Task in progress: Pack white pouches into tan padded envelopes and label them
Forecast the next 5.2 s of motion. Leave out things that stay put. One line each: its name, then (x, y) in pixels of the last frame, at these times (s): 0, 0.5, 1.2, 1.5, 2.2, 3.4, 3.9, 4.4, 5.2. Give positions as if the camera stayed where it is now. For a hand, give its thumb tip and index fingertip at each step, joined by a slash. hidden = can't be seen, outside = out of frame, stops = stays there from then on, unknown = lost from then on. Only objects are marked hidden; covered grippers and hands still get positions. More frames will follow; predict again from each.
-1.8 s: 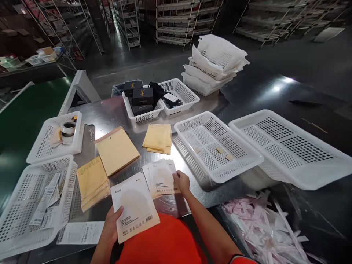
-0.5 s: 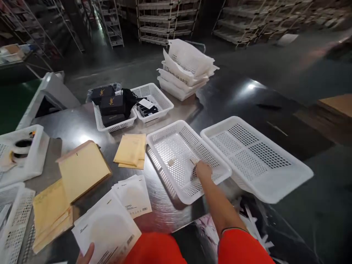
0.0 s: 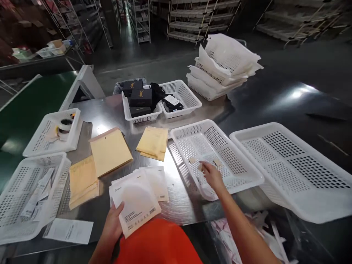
bunch of white pouches: (135, 202) (122, 213) (123, 213) (128, 208) (137, 201) (117, 207) (120, 201) (127, 189) (141, 195)
small tan card: (201, 166) (126, 211) (124, 213) (126, 208) (137, 201) (122, 205) (125, 205) hidden hidden
left hand: (127, 201)/(122, 193) (116, 212)/(118, 202) (117, 213)/(118, 207) (110, 199)/(117, 205) (109, 207)/(103, 210) (104, 207)/(111, 206) (116, 206)/(119, 212) unknown
right hand: (195, 172)/(190, 166) (136, 207)/(141, 193) (130, 214)/(131, 213) (131, 208)/(139, 204) (140, 203)/(151, 199) (129, 206)/(131, 202) (126, 208)/(130, 202) (128, 207)/(133, 194) (141, 216)/(145, 206)

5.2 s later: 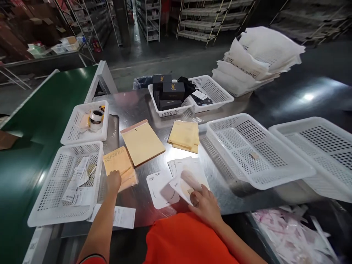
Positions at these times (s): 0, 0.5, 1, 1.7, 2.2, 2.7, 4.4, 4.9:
bunch of white pouches: (187, 185) (186, 184) (174, 196) (177, 192) hidden hidden hidden hidden
tan padded envelope: (119, 167) (151, 184) (148, 192) (149, 182) (146, 182) (154, 191) (154, 198) (175, 198)
left hand: (116, 175)/(118, 176) (166, 194)/(167, 191) (166, 200)/(167, 198) (173, 195)/(175, 192) (167, 190)/(166, 187) (178, 193)/(178, 189) (209, 202)/(195, 201) (173, 181)/(171, 192)
right hand: (192, 205)/(193, 195) (194, 199)/(193, 197) (186, 205)/(185, 203) (182, 197)/(183, 198) unknown

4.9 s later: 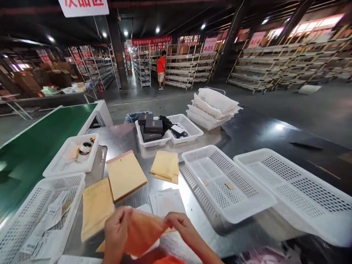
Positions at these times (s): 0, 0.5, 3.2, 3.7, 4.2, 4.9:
tan padded envelope: (140, 232) (159, 240) (162, 157) stops
bunch of white pouches: (168, 203) (168, 203) (168, 203) (168, 207) (179, 200) (131, 226)
left hand: (133, 209)/(132, 222) (143, 215)/(144, 214) unknown
right hand: (165, 224)/(164, 228) (177, 200)/(175, 205) (182, 203)/(181, 201) (176, 214)/(181, 207) (185, 203)/(184, 206) (176, 208)/(179, 209)

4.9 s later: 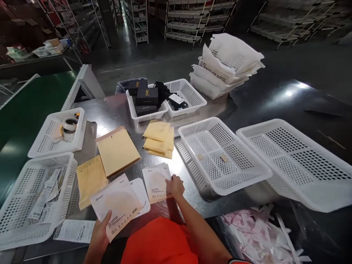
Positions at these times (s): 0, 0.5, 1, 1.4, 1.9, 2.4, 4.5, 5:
bunch of white pouches: (117, 206) (149, 193) (148, 200) (144, 206) (157, 197) (158, 198) hidden hidden
left hand: (115, 210)/(113, 203) (137, 196)/(139, 192) unknown
right hand: (168, 180)/(170, 181) (169, 181)/(170, 183) (158, 200)/(158, 191) (158, 204)/(156, 193) (166, 196)/(167, 187) (167, 196)/(168, 190) (199, 164)/(197, 160) (224, 154)/(223, 156)

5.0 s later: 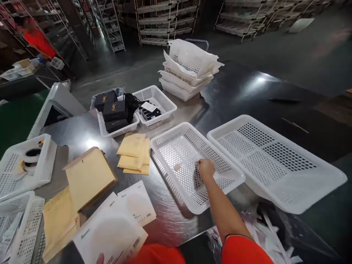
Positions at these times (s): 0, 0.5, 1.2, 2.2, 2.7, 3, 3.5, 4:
bunch of white pouches: hidden (106, 240) (87, 249) outside (91, 254) (102, 232) (121, 226) (133, 225)
small tan card: (197, 163) (133, 220) hidden (106, 245) (110, 233) hidden hidden hidden
tan padded envelope: (59, 220) (59, 220) (59, 220) (59, 220) (59, 220) (59, 220) (59, 215) (65, 212)
right hand: (197, 161)/(197, 163) (130, 220)/(130, 224) (172, 246)/(173, 249) (102, 253)/(108, 242) (105, 251)/(104, 249) outside/(108, 244) (126, 247)/(127, 235) (133, 249)/(137, 238)

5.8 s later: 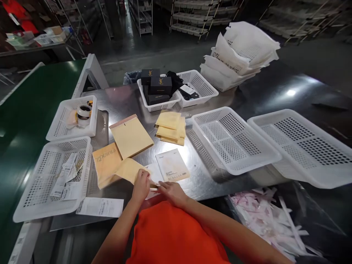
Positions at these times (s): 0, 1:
tan padded envelope: (131, 171) (139, 185)
left hand: (146, 178)/(151, 178) (153, 177)/(154, 172)
right hand: (162, 193)/(157, 189) (165, 197)/(152, 177)

